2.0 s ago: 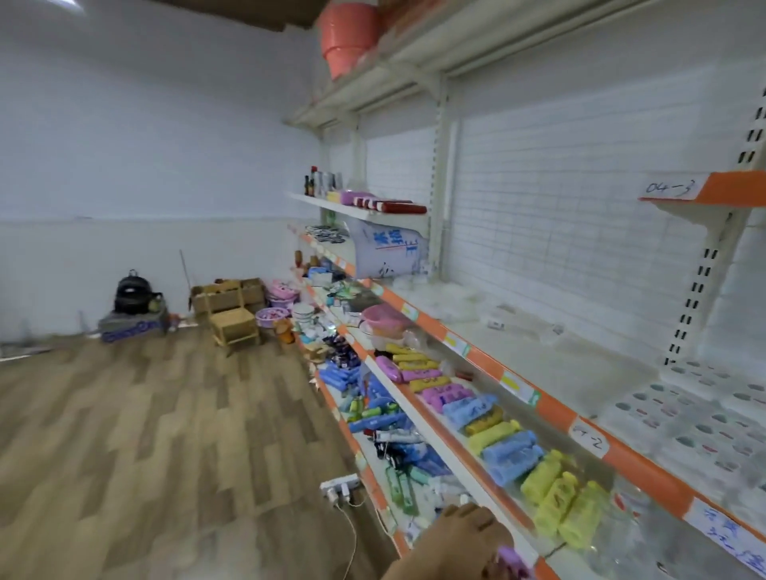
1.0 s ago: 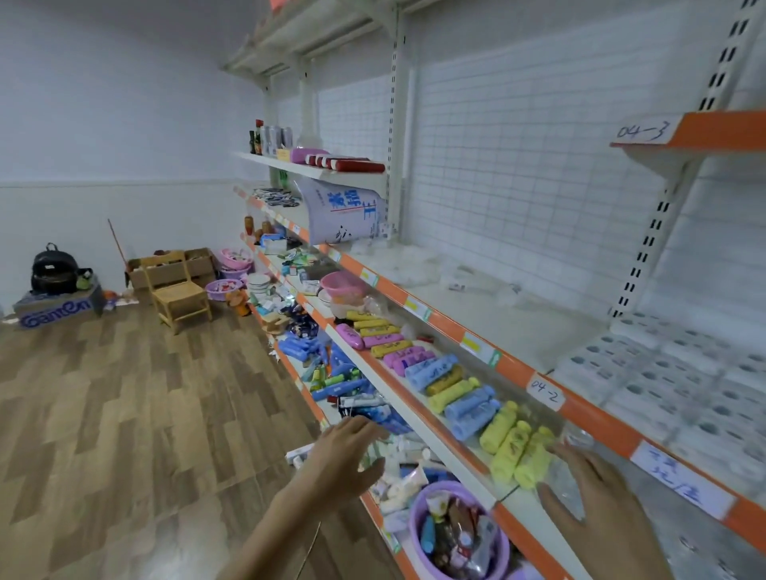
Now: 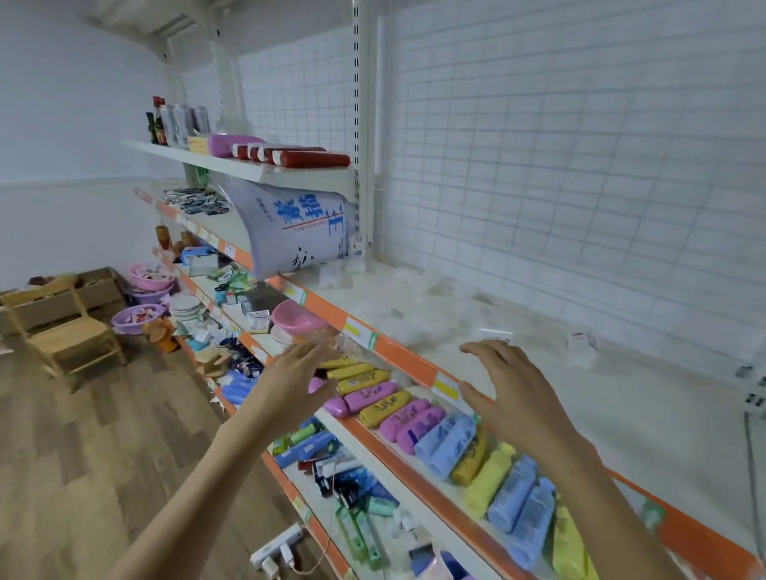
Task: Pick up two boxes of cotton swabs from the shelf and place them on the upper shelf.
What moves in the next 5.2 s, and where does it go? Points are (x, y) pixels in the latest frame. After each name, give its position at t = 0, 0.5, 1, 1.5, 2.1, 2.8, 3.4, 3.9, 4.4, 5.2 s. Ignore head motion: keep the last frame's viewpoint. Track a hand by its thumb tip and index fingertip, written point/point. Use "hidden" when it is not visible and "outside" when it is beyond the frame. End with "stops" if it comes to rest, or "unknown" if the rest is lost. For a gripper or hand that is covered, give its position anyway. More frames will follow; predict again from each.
clear cotton swab box: hidden (370, 306) (378, 294) (371, 293) (372, 292) (364, 292) (473, 327) outside outside outside
clear cotton swab box: hidden (390, 318) (401, 296) (398, 295) (392, 301) (393, 317) (580, 433) outside hidden outside
left hand: (334, 375)/(338, 350) (366, 304)/(369, 292) (374, 299)/(388, 287) (380, 276)/(381, 287) (365, 299)/(377, 281) (353, 298)/(375, 284) (452, 337)/(490, 314) outside outside outside
right hand: (460, 379)/(458, 345) (387, 319)/(386, 310) (396, 306)/(397, 287) (407, 282)/(403, 286) (383, 302)/(396, 284) (394, 324)/(393, 298) (555, 459)/(593, 400) outside unknown

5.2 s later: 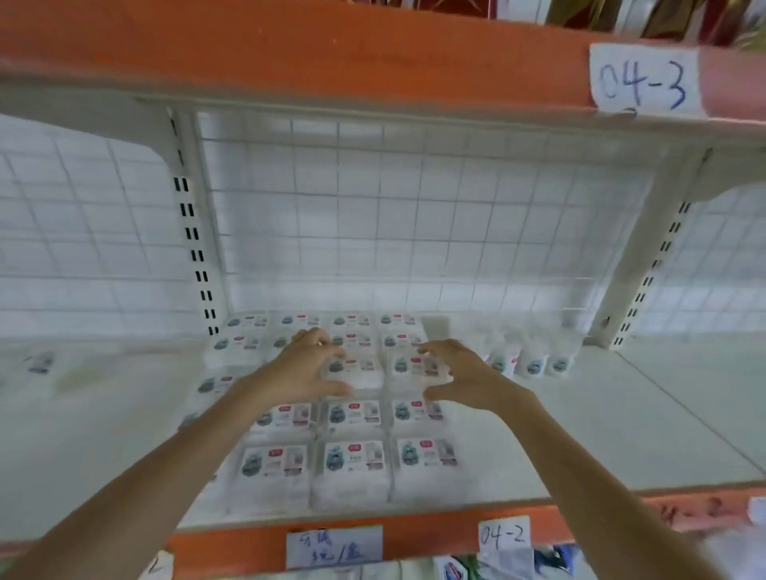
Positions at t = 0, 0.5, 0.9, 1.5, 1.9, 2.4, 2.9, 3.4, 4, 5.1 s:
left hand: (359, 387)/(351, 347) (357, 386)/(343, 358) (354, 383)/(341, 361) (358, 379)/(342, 348) (324, 518)/(305, 492) outside unknown
right hand: (420, 392)/(415, 346) (416, 385)/(409, 353) (417, 382)/(410, 352) (422, 378)/(419, 340) (525, 477)/(515, 431) outside unknown

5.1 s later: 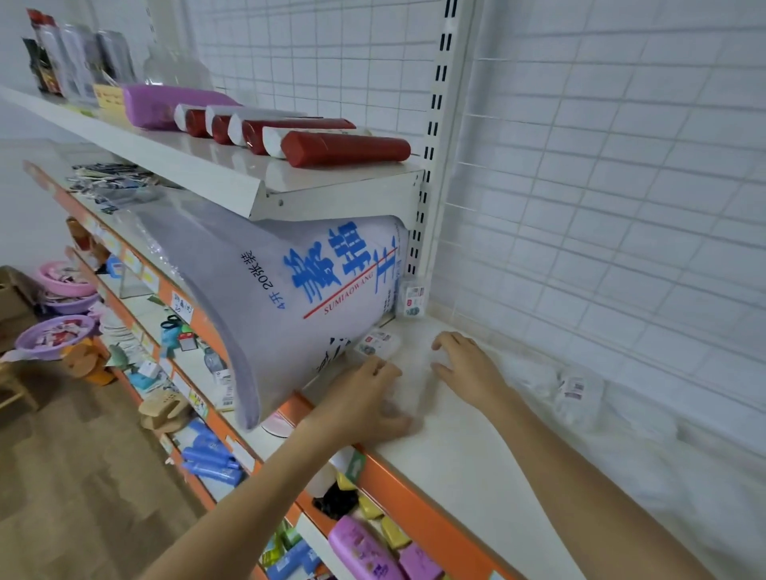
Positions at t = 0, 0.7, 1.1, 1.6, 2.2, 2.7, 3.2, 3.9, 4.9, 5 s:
clear cotton swab box: (401, 397) (413, 381) (418, 385) (421, 396) (411, 395) (450, 429) outside hidden hidden hidden
clear cotton swab box: (440, 355) (454, 361) (488, 393) (489, 412) (484, 412) (653, 576) hidden hidden hidden hidden
left hand: (417, 416)/(405, 365) (384, 369)/(394, 367) (408, 403)/(399, 362) (416, 416)/(404, 362) (411, 421)/(399, 368) (433, 452)/(449, 389) outside unknown
right hand: (436, 364)/(434, 349) (442, 364)/(438, 339) (515, 363)/(505, 363) (477, 425)/(485, 381) (473, 437)/(484, 393) outside/(664, 529) unknown

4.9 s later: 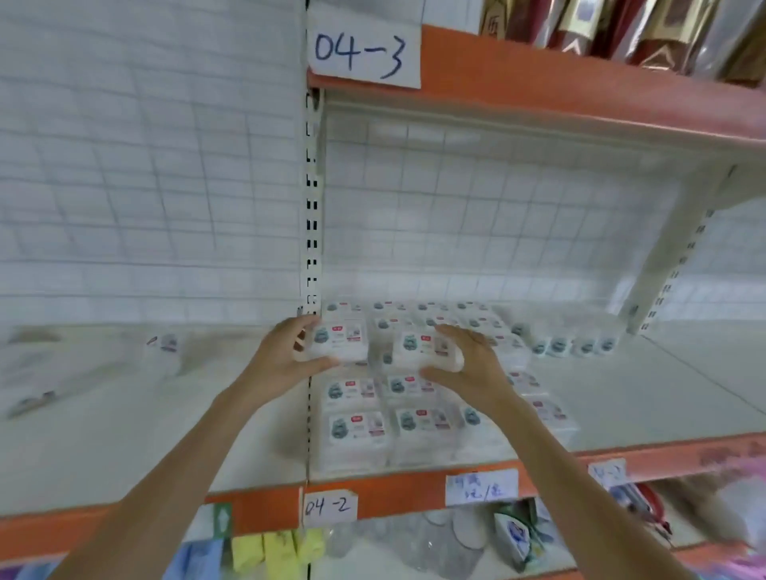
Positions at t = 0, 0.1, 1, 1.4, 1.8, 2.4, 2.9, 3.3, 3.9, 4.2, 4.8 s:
clear cotton swab box: (335, 340) (338, 343) (350, 351) (351, 350) (351, 350) (351, 350) hidden hidden hidden hidden hidden
clear cotton swab box: (424, 348) (410, 343) (402, 348) (405, 349) (405, 349) (405, 349) hidden hidden hidden hidden hidden
left hand: (335, 359)/(321, 315) (338, 360)/(322, 319) (352, 366)/(329, 334) (333, 360)/(321, 329) (273, 522)/(259, 506) outside unknown
right hand: (421, 368)/(435, 323) (409, 359)/(421, 317) (411, 359)/(405, 333) (430, 358)/(429, 337) (538, 496)/(528, 476) outside outside outside outside outside outside

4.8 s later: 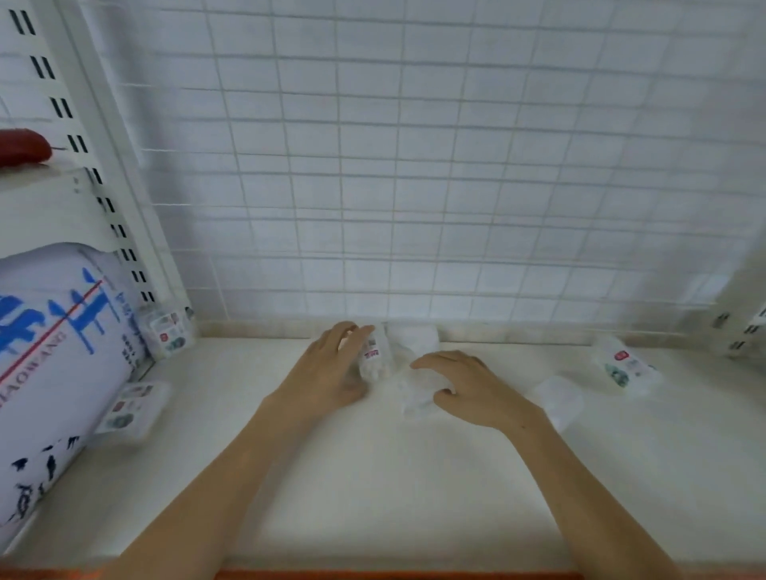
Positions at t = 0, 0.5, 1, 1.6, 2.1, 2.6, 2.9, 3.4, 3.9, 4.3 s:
clear cotton swab box: (349, 343) (330, 358) (305, 405) (326, 405) (382, 394) outside outside outside outside outside
clear cotton swab box: (424, 392) (415, 392) (420, 406) (414, 395) (524, 432) outside hidden hidden outside outside
left hand: (358, 397)/(366, 333) (331, 377)/(323, 353) (297, 370)/(308, 388) (321, 434)/(328, 381) (373, 425)/(384, 360) outside outside outside outside outside
right hand: (437, 393)/(411, 363) (414, 414)/(416, 375) (429, 370)/(423, 378) (421, 424)/(420, 371) (527, 467)/(534, 399) outside unknown

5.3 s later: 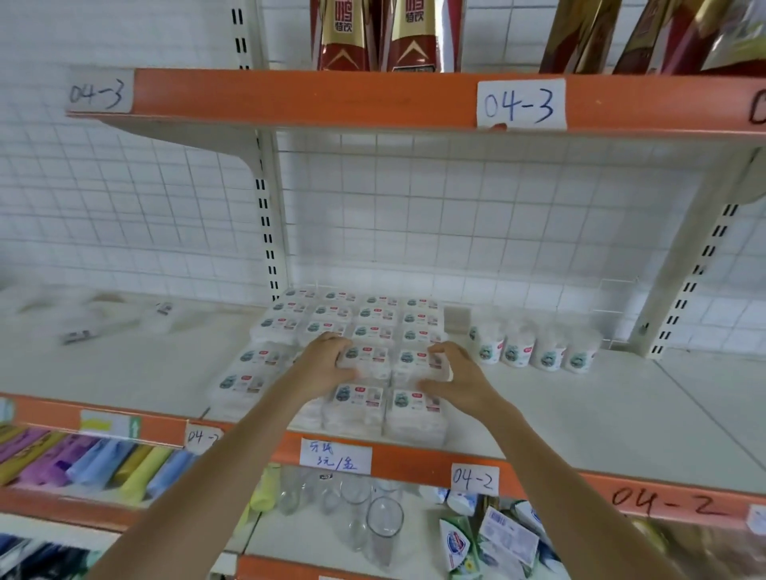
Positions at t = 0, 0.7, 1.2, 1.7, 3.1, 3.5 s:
left hand: (358, 371)/(355, 345) (246, 531)/(243, 514) outside outside outside (18, 295)/(2, 274)
right hand: (416, 385)/(426, 351) (441, 532)/(452, 498) outside outside (73, 306)/(71, 286) (59, 333)/(63, 308)

